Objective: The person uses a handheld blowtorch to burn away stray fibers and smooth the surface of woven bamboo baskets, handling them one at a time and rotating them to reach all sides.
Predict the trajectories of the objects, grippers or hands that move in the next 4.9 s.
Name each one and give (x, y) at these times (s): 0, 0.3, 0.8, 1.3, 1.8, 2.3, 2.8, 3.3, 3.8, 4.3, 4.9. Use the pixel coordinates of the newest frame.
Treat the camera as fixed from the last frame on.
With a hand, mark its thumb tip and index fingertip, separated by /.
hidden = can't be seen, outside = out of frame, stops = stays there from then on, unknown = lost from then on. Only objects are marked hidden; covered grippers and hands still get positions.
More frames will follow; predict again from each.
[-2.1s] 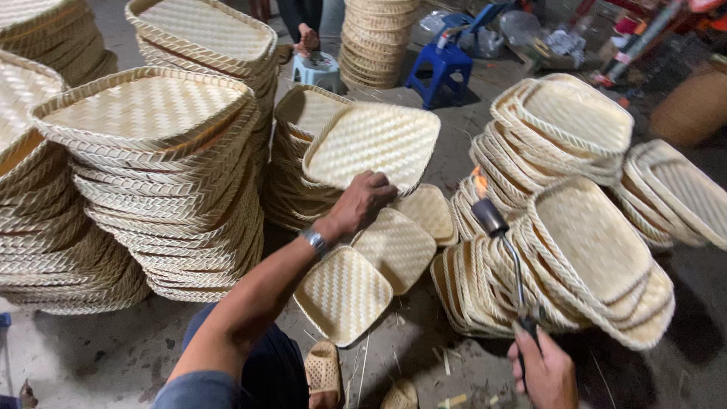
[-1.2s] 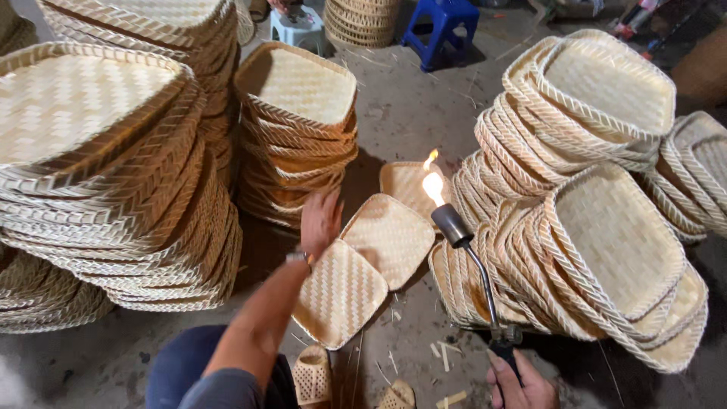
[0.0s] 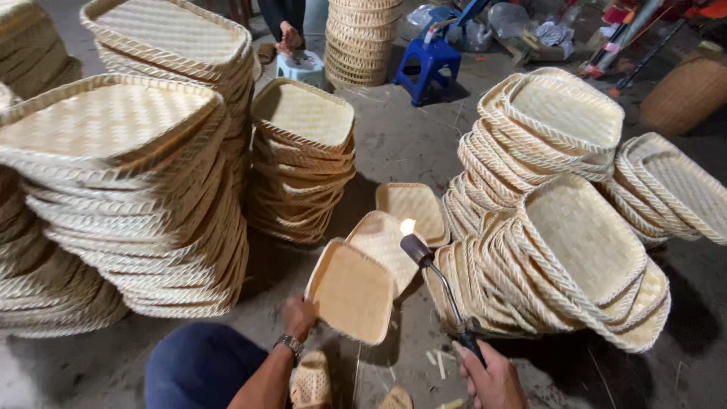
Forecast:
handheld blowtorch with green hose: (448, 293) (431, 287) (448, 285) (467, 284) (475, 296) (458, 322) (489, 286) (485, 291) (456, 339) (451, 271) (508, 259)
square woven bamboo tray: (350, 292) (368, 263) (373, 262) (366, 249) (365, 231) (364, 213) (368, 222) (366, 222) (362, 214) (385, 248) (415, 282)
left hand: (317, 301)/(312, 299) (313, 274)/(315, 271) (307, 268)/(310, 257) (297, 263)/(300, 251) (294, 256)/(298, 245) (300, 247)/(305, 237) (300, 254)/(305, 242) (300, 254)/(304, 243) (298, 249)/(303, 238) (317, 266)/(323, 255) (344, 313)/(328, 286)
right hand: (462, 349)/(460, 354) (444, 343)/(442, 346) (459, 339)/(456, 349) (479, 343)/(478, 359) (488, 354)/(490, 375) (474, 389)/(473, 402) (497, 343)/(492, 360) (494, 350)/(490, 370) (472, 396)/outside (458, 334)/(451, 339) (474, 332)/(490, 334)

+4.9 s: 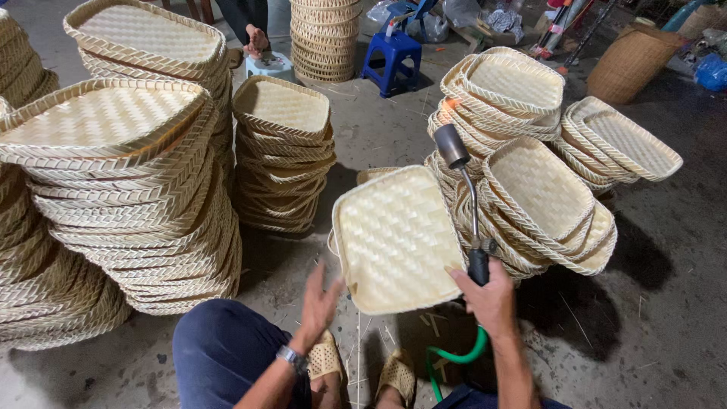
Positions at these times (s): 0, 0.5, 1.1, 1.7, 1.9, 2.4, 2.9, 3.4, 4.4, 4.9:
handheld blowtorch with green hose: (474, 207) (455, 217) (423, 252) (399, 279) (408, 281) (424, 266) (426, 274) (450, 247) (436, 240) (457, 235)
square woven bamboo tray: (400, 240) (388, 306) (365, 244) (339, 190) (326, 178) (330, 182) (329, 183) (337, 192) (365, 225) (367, 236)
left hand: (341, 278)/(325, 260) (346, 243)/(356, 244) (313, 227)/(319, 224) (283, 205)/(291, 202) (271, 199)/(277, 195) (274, 200)/(279, 197) (275, 203)/(278, 199) (280, 200)/(286, 199) (315, 210)/(320, 207) (333, 205)/(334, 197)
right hand: (454, 272)/(467, 272) (455, 285)/(468, 281) (434, 308)/(432, 315) (419, 327)/(422, 334) (427, 328)/(424, 322) (441, 309)/(444, 312) (443, 317)/(446, 332) (466, 292)/(463, 301) (456, 289)/(455, 300) (470, 294)/(468, 298)

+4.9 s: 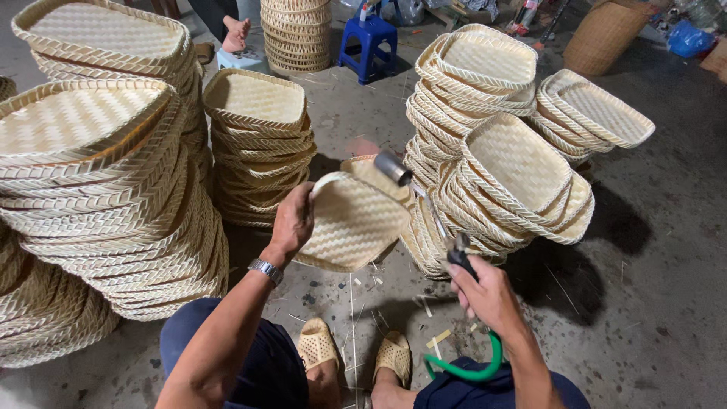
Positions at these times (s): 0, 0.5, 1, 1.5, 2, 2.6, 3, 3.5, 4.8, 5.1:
handheld blowtorch with green hose: (434, 214) (398, 189) (394, 203) (403, 259) (412, 244) (417, 239) (431, 241) (420, 243) (423, 239) (407, 239)
square woven bamboo tray: (346, 222) (364, 264) (367, 300) (335, 251) (315, 237) (319, 228) (313, 211) (321, 195) (319, 179) (328, 189)
left hand: (309, 193)/(310, 184) (362, 223)/(372, 210) (376, 242)/(373, 243) (322, 231)/(329, 236) (293, 223)/(299, 227) (264, 220)/(269, 225) (239, 210)/(253, 206) (246, 209)/(260, 205) (249, 203)/(263, 190) (270, 211)/(283, 198)
right hand: (449, 271)/(449, 275) (400, 250)/(412, 238) (383, 265)/(397, 262) (427, 301)/(433, 319) (421, 285)/(427, 300) (433, 284)/(438, 302) (452, 289)/(457, 307) (443, 293)/(444, 307) (439, 283)/(444, 300) (428, 283)/(427, 293)

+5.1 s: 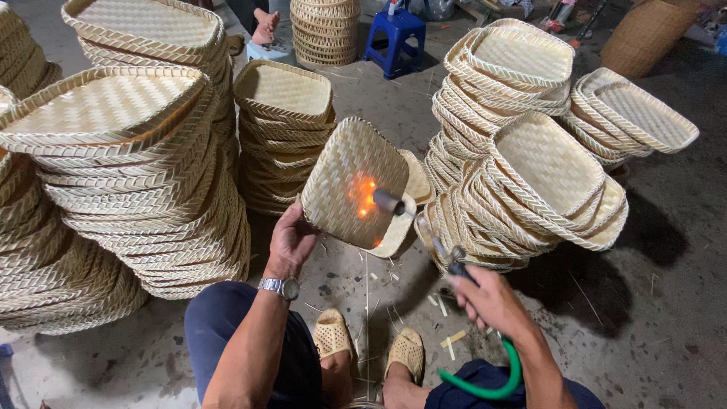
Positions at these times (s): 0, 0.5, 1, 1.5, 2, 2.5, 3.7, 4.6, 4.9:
handheld blowtorch with green hose: (433, 236) (419, 221) (422, 222) (411, 248) (445, 254) (451, 212) (476, 234) (457, 267) (456, 258)
square woven bamboo tray: (354, 183) (369, 191) (368, 187) (358, 177) (348, 168) (377, 201) (290, 89) stops
square woven bamboo tray: (393, 232) (393, 232) (393, 232) (393, 232) (393, 232) (393, 232) (393, 232) (381, 198) (384, 205)
left hand: (298, 202)/(310, 190) (325, 215)/(333, 208) (324, 211)/(332, 206) (322, 205)/(330, 194) (297, 196)/(306, 185) (316, 208)/(325, 200) (309, 137)/(309, 124) (360, 229)/(334, 227) (355, 231)/(332, 237)
right hand: (453, 282)/(451, 292) (441, 262)/(445, 272) (446, 264)/(446, 270) (445, 291)/(453, 306) (471, 302)/(475, 316) (475, 257)/(477, 272) (480, 281)/(480, 277) (470, 309)/(466, 300) (466, 293)/(466, 287)

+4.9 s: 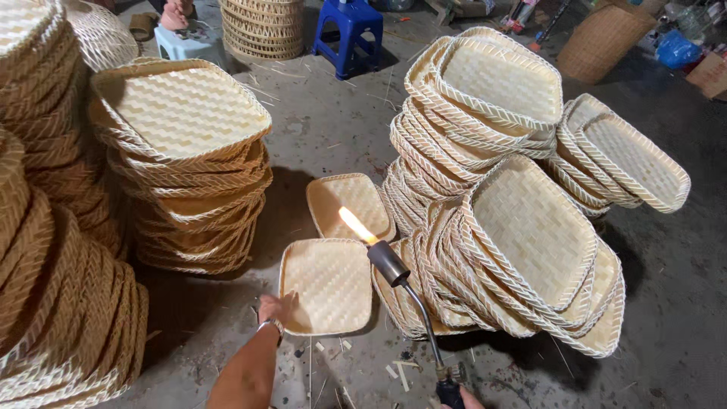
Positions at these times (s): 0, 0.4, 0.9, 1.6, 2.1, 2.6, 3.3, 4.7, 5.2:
handheld blowtorch with green hose: (427, 324) (421, 316) (385, 396) outside outside (444, 392) (399, 398) (450, 399) outside
square woven bamboo tray: (326, 286) (322, 307) (336, 351) (302, 381) (286, 400) (290, 391) (299, 373) (281, 382) (255, 348)
left hand: (298, 286)/(268, 294) (296, 322)/(298, 323) (283, 360)/(288, 342) (257, 367)/(247, 344) (241, 370)/(235, 344) (235, 367)/(230, 340) (254, 361)/(260, 342) (233, 366)/(233, 342) (225, 346)/(230, 323)
right hand: (441, 377)/(440, 363) (441, 392)/(440, 375) outside outside outside outside outside outside outside

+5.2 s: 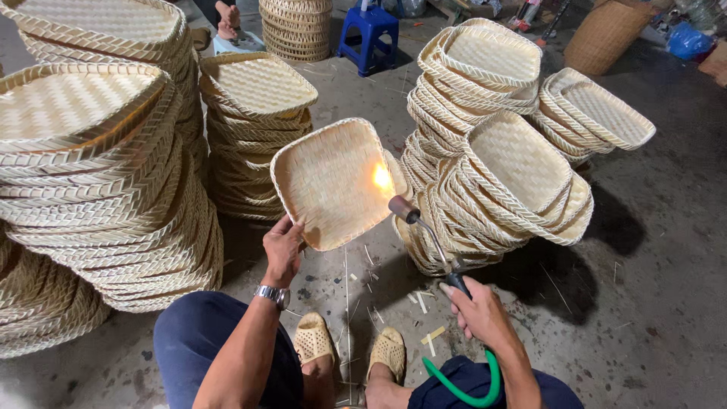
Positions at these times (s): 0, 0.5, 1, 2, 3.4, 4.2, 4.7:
handheld blowtorch with green hose: (437, 245) (405, 217) (454, 199) (453, 215) (417, 235) (426, 251) (421, 228)
square woven bamboo tray: (334, 184) (348, 196) (364, 217) (356, 244) (332, 227) (313, 197) (325, 197)
left hand: (301, 220)/(302, 211) (317, 232)/(319, 224) (340, 268)/(346, 256) (295, 235)/(307, 239) (283, 222)/(285, 219) (250, 207)/(260, 206) (261, 206)/(271, 205)
right hand: (445, 288)/(450, 301) (417, 264)/(418, 273) (418, 245)/(429, 250) (454, 262)/(451, 273) (426, 288)/(427, 297) (438, 300)/(443, 314) (431, 276)/(434, 279)

